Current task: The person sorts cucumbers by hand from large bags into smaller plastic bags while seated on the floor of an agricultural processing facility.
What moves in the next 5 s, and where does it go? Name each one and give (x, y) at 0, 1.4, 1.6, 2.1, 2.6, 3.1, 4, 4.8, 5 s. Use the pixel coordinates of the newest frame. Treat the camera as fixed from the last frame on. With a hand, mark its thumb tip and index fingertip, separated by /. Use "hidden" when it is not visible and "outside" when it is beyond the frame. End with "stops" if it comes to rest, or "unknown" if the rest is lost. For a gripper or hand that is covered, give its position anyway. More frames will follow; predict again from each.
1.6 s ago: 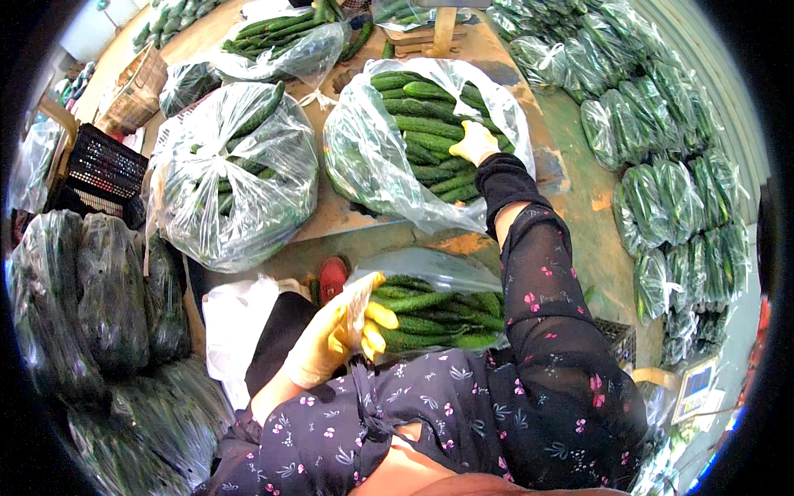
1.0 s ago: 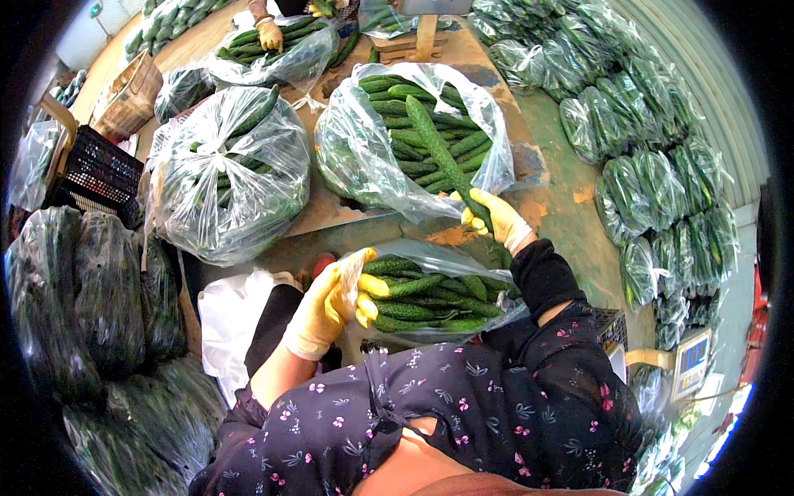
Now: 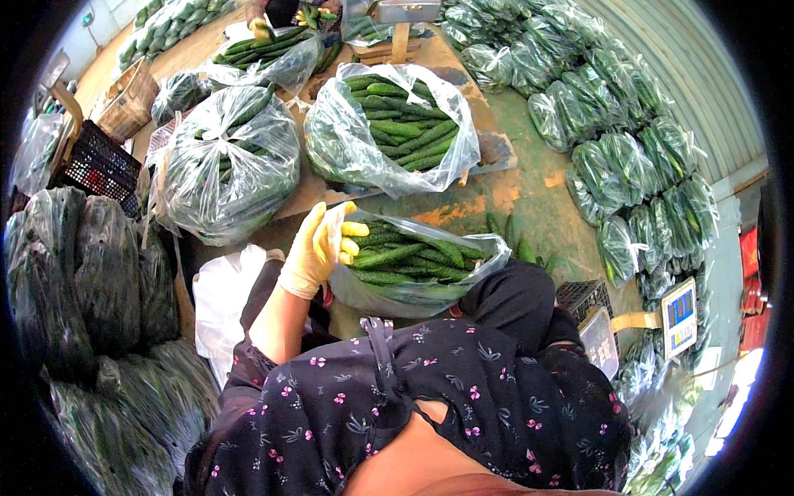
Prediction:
small clear plastic bag of cucumbers: (413, 264) (396, 237) (391, 236) (392, 227) (406, 249) (400, 270) (406, 276) (406, 270) (402, 263)
pair of long green cucumbers: hidden hidden hidden (419, 152) (438, 125) (435, 190) (433, 191) (563, 182) (541, 235)
left hand: (315, 203)/(353, 208) (306, 204)/(347, 209) (299, 202)/(343, 213) (312, 204)/(350, 209) (311, 204)/(348, 207) (307, 197)/(346, 207) (371, 233)/(375, 209) (328, 205)/(353, 212) (326, 204)/(356, 212)
right hand: (534, 274)/(534, 274) (431, 148)/(421, 125) (429, 147)/(415, 130) (421, 156)/(414, 149) (448, 105)/(440, 101) (446, 168)/(433, 161) (460, 158)/(451, 162) (552, 191)/(560, 188) (537, 263)/(545, 265)

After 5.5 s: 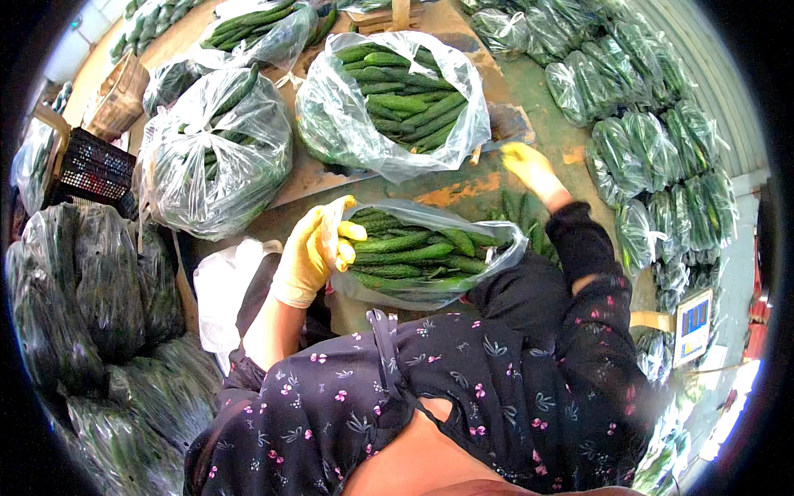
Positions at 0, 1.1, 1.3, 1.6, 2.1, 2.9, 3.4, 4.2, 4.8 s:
small clear plastic bag of cucumbers: (419, 253) (393, 242) (394, 254) (391, 268) (392, 259) (379, 245) (374, 239) (397, 249) (393, 269)
straight green cucumber: hidden (399, 109) (424, 111) (398, 240) (391, 213) hidden hidden hidden hidden
pair of thick green cucumbers: hidden hidden hidden hidden hidden hidden hidden (409, 72) (303, 219)
left hand: (312, 204)/(352, 201) (309, 217)/(346, 210) (298, 209)/(340, 207) (290, 202)/(341, 208) (311, 211)/(355, 219) (311, 223)/(350, 225) (314, 219)/(353, 221) (312, 214)/(349, 212) (319, 197)/(353, 192)
right hand: (504, 164)/(502, 153) (422, 124)/(413, 128) (439, 163)/(421, 165) (433, 247)/(424, 228) (396, 233)/(389, 215) (331, 183)/(321, 177) (354, 157)/(346, 149) (410, 40)/(417, 32) (301, 130)/(293, 128)

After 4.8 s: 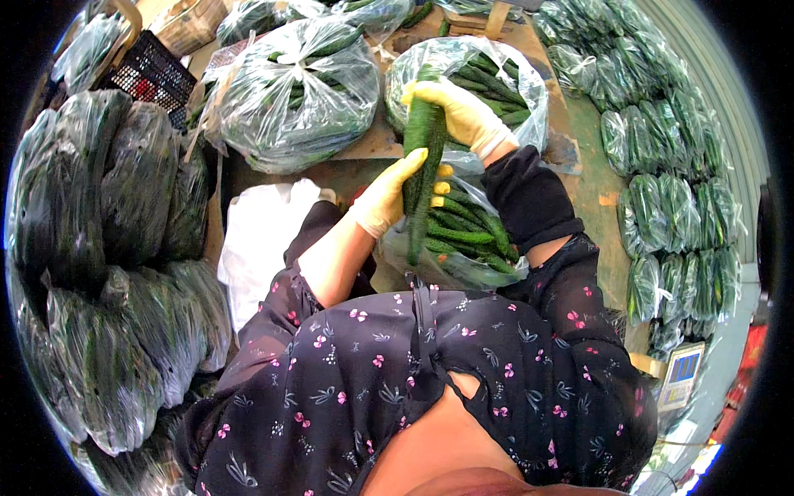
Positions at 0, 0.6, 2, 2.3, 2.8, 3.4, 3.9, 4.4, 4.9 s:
small clear plastic bag of cucumbers: (462, 233) (451, 251) (464, 236) (460, 227) (475, 209) (461, 185) (459, 190) (473, 208) (468, 232)
pair of thick green cucumbers: (423, 155) (406, 156) (448, 231) (453, 236) (453, 236) hidden hidden hidden hidden
pair of slightly curved cucumbers: hidden hidden hidden hidden hidden (508, 126) (507, 126) (513, 102) (505, 123)
left hand: (417, 150)/(442, 157) (427, 166)/(441, 157) (386, 155)/(421, 167) (384, 153)/(422, 165) (404, 170)/(431, 174) (403, 164)/(425, 170) (402, 167)/(426, 173) (401, 166)/(428, 169) (411, 149)/(427, 151)
right hand: (421, 87)/(406, 85) (435, 210)/(428, 214) (474, 261)/(469, 234) (459, 224)/(455, 204) (510, 164)/(513, 172) (486, 135)/(480, 120) (488, 142)/(483, 136) (531, 78)/(532, 76) (567, 90)/(561, 87)

